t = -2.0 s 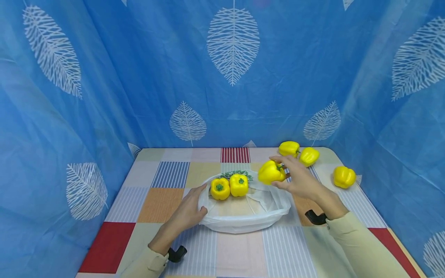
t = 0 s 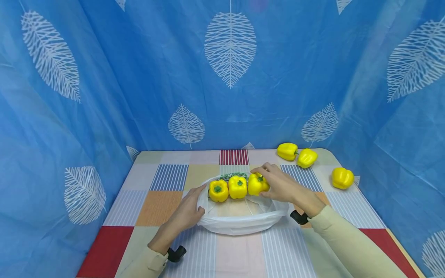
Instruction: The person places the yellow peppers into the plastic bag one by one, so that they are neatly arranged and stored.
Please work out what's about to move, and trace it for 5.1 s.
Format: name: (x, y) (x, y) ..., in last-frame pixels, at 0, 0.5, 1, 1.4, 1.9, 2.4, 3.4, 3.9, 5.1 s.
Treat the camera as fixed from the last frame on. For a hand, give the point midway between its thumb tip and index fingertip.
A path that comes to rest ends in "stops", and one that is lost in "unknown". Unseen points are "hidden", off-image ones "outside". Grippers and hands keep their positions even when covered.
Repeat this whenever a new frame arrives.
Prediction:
right hand: (258, 184) (256, 186) (256, 187) (257, 188) (257, 186) (256, 187) (261, 176) (275, 156) (290, 150)

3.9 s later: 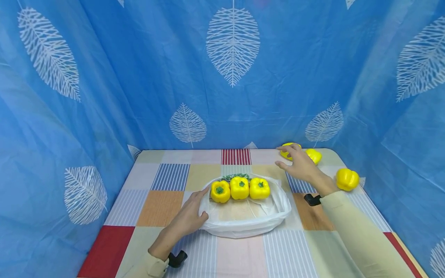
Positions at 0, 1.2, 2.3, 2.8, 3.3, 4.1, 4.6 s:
right hand: (279, 156) (294, 150) (292, 153) (293, 152) (291, 151) stops

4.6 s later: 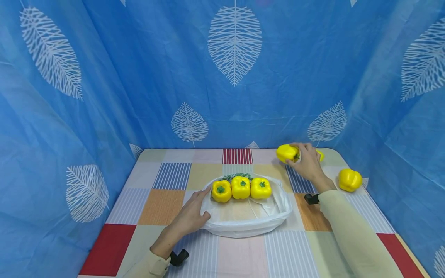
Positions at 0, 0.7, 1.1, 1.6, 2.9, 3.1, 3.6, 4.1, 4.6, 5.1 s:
yellow bell pepper: (288, 154) (287, 156) (285, 155) (282, 157) (272, 162) (270, 163) (266, 165) (263, 166) (257, 170) (251, 177)
right hand: (291, 153) (291, 154) (288, 153) (285, 155) (277, 161) (275, 162) (272, 166) (269, 169) (263, 173) (256, 180)

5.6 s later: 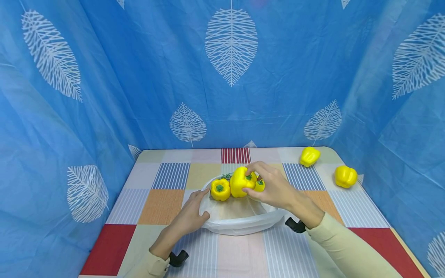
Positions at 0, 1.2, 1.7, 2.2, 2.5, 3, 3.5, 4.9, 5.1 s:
yellow bell pepper: (243, 181) (234, 192) (229, 198) (226, 202) (224, 203) (222, 207) stops
right hand: (247, 184) (235, 195) (229, 199) (224, 201) (223, 203) (220, 206) (218, 208) (222, 203) (225, 199)

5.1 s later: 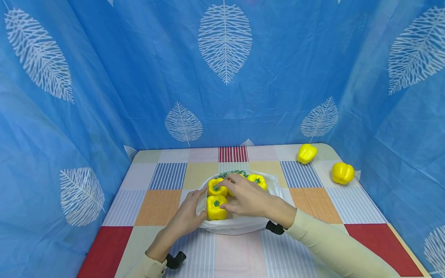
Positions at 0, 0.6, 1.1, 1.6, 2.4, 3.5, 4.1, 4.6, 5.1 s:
right hand: (221, 198) (227, 190) (237, 178) (248, 169) (266, 158) (285, 151) (296, 149) (302, 148) (307, 149)

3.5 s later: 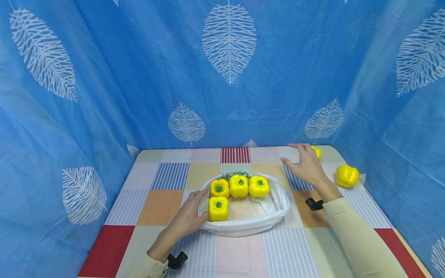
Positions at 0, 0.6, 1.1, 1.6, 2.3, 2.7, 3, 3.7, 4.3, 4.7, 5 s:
yellow bell pepper: (314, 153) (314, 153) (314, 153) (309, 154) (309, 153) (308, 154) (309, 155) (308, 157) (307, 160) stops
right hand: (288, 153) (299, 151) (306, 150) (311, 151) (311, 153) stops

